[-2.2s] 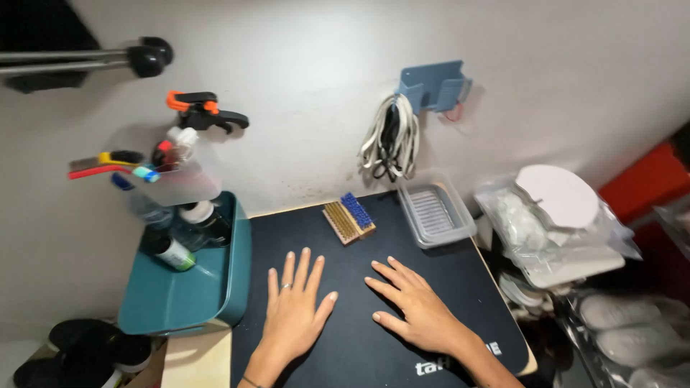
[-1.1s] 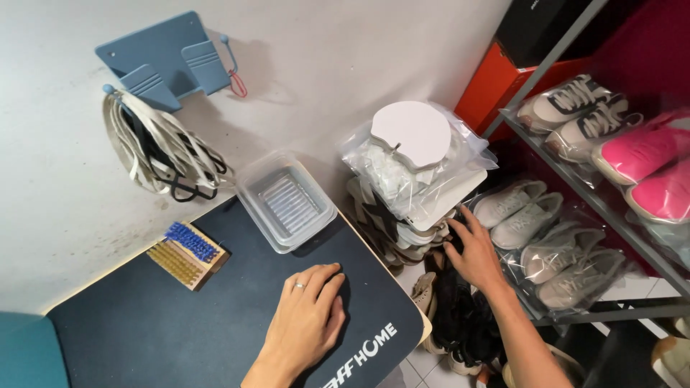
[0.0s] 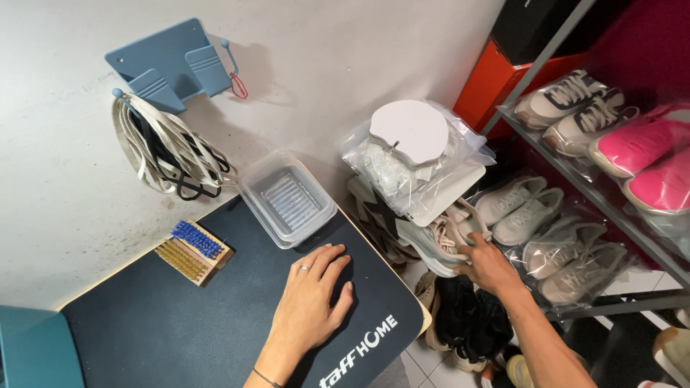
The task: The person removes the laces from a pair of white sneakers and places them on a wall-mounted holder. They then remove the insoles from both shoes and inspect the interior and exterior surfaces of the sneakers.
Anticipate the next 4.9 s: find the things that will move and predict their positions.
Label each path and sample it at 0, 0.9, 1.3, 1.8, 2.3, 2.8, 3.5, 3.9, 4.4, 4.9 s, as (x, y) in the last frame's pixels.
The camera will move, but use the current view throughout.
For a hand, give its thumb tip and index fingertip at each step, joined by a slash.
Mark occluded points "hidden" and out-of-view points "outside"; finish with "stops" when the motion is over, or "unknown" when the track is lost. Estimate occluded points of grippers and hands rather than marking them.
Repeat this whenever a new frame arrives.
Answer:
white sneaker (left shoe): (431, 242) (460, 280) outside outside outside (203, 380) (209, 370) (205, 373) (194, 363) (194, 363)
white sneaker (right shoe): (466, 221) (507, 239) (234, 350) (217, 375) outside (222, 361) (242, 338) (244, 339) (243, 342) (248, 337)
bunch of off-white shoelaces: (442, 233) (503, 299) outside outside outside outside outside outside outside outside
left hand: (349, 283)/(348, 259) (302, 336)/(301, 305) outside outside outside (91, 347)/(89, 318) (79, 358)/(88, 328) (70, 373)/(74, 344) outside outside
right hand: (459, 273)/(460, 256) (538, 349)/(533, 327) outside outside (190, 330)/(188, 312) (153, 306)/(162, 285) (190, 267)/(184, 265) (179, 280)/(174, 273) (166, 298)/(167, 286) (176, 300)/(177, 286)

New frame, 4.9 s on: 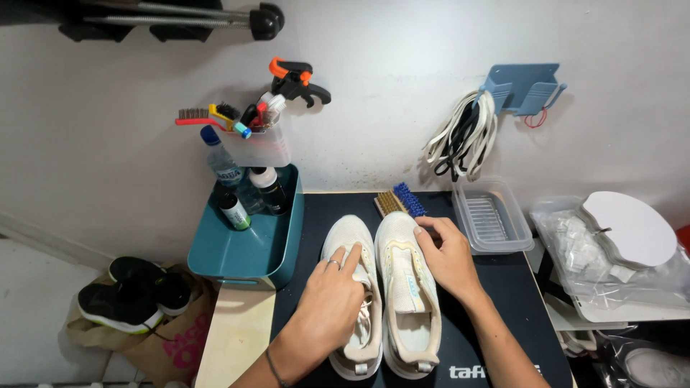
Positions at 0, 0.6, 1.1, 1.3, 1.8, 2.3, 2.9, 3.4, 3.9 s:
white sneaker (right shoe): (408, 293) (404, 273) stops
bunch of off-white shoelaces: (363, 321) (363, 223) (373, 212) (372, 213) stops
left hand: (343, 312)/(346, 306) (365, 199)/(382, 217) (379, 207)/(367, 217) (376, 206)/(363, 219) (374, 208)/(373, 221) (375, 206)/(379, 222) stops
right hand: (419, 230)/(414, 222) (416, 212)/(405, 208) (462, 113)/(497, 120) (467, 122)/(458, 132) (476, 133)/(454, 131) (476, 135)/(452, 128) (484, 130)/(482, 130) (471, 136)/(474, 135) (464, 151)/(466, 146)

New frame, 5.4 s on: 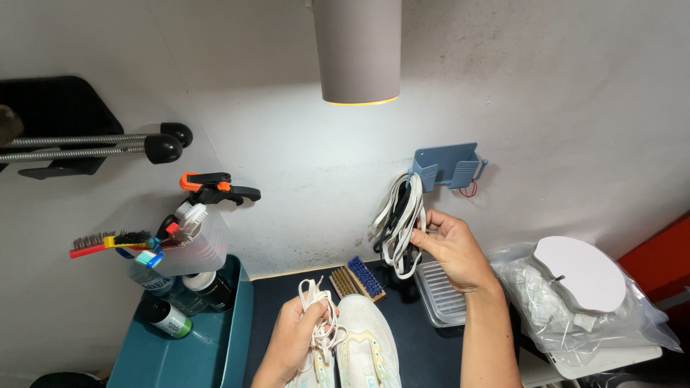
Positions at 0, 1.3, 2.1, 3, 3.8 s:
bunch of off-white shoelaces: (320, 316) (312, 277) (340, 275) (350, 273) (321, 288)
left hand: (324, 301)/(336, 317) (300, 270)/(326, 267) (291, 291)/(302, 297) (312, 257)/(334, 272) (306, 249)/(322, 259)
right hand: (407, 233)/(407, 229) (315, 292)/(324, 272) (357, 260)/(347, 256) (388, 250)/(370, 244) (375, 305)/(357, 261)

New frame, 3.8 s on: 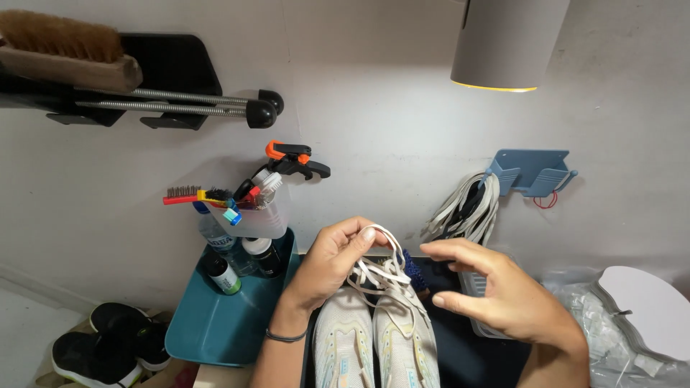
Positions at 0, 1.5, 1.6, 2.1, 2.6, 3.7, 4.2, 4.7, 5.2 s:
bunch of off-white shoelaces: (384, 272) (397, 267) (398, 266) (391, 267) (390, 273) (417, 280) (414, 278) (422, 287) (430, 294)
left hand: (374, 231)/(387, 243) (358, 252)/(369, 250) (373, 251)/(375, 262) (357, 234)/(356, 252) (354, 231)/(369, 246) (350, 222)/(363, 249) (437, 288)/(421, 250) (416, 262)/(405, 276) (431, 284)/(429, 291)
right hand: (434, 298)/(420, 252) (485, 234)/(465, 226) (475, 232)/(459, 228) (441, 259)/(436, 269) (457, 235)/(447, 247) (458, 226)/(448, 243) (407, 247)/(412, 262) (424, 243)/(421, 262) (425, 245)/(426, 266)

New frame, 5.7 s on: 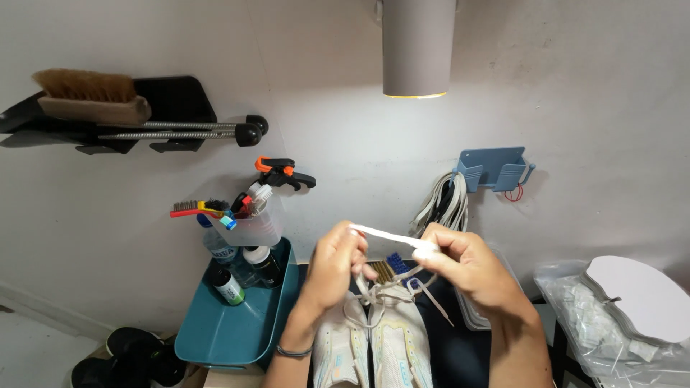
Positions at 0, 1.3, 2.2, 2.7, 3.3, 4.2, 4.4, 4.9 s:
bunch of off-white shoelaces: (388, 278) (377, 282) (379, 327) (370, 290) (401, 288) (370, 235) (351, 258) (355, 261)
left hand: (355, 232)/(363, 252) (315, 220)/(320, 229) (349, 247)/(320, 272) (359, 245)/(361, 254) (400, 328)/(408, 268) (321, 219)/(341, 232) (324, 216)/(340, 239) (323, 211)/(339, 225)
right hand: (416, 253)/(434, 270) (439, 275)/(442, 286) (477, 350)/(495, 373) (380, 305)/(371, 308) (414, 218)/(404, 245) (461, 241)/(451, 259) (417, 277)/(424, 267) (358, 291)/(351, 309)

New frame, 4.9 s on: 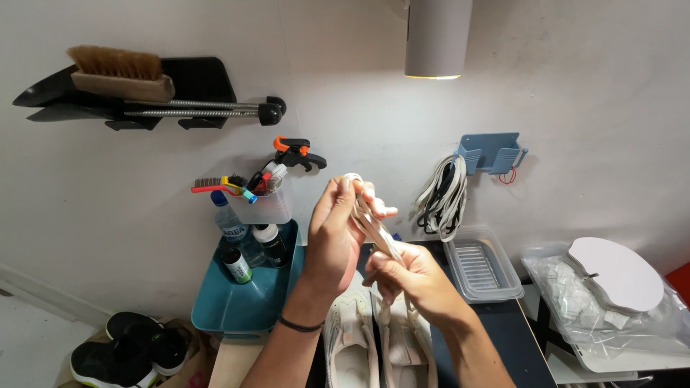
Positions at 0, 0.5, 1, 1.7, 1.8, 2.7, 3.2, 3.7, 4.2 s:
bunch of off-white shoelaces: (374, 228) (412, 233) (426, 251) (468, 243) (472, 235) (543, 151) (536, 152) (527, 189) (529, 181)
left hand: (347, 183)/(362, 195) (395, 236)/(402, 238) (419, 237)/(417, 268) (465, 212)/(446, 250) (475, 211)/(453, 248) (534, 153)/(530, 184) (525, 168)/(511, 180) (516, 190)/(504, 195) (514, 180)/(510, 198)
right hand: (375, 256)/(367, 274) (441, 178)/(423, 207) (447, 180)/(449, 212) (520, 195)/(495, 196) (478, 241)/(481, 193) (551, 128)/(546, 121) (531, 132)/(543, 135) (523, 164)/(520, 173) (544, 159)/(546, 155)

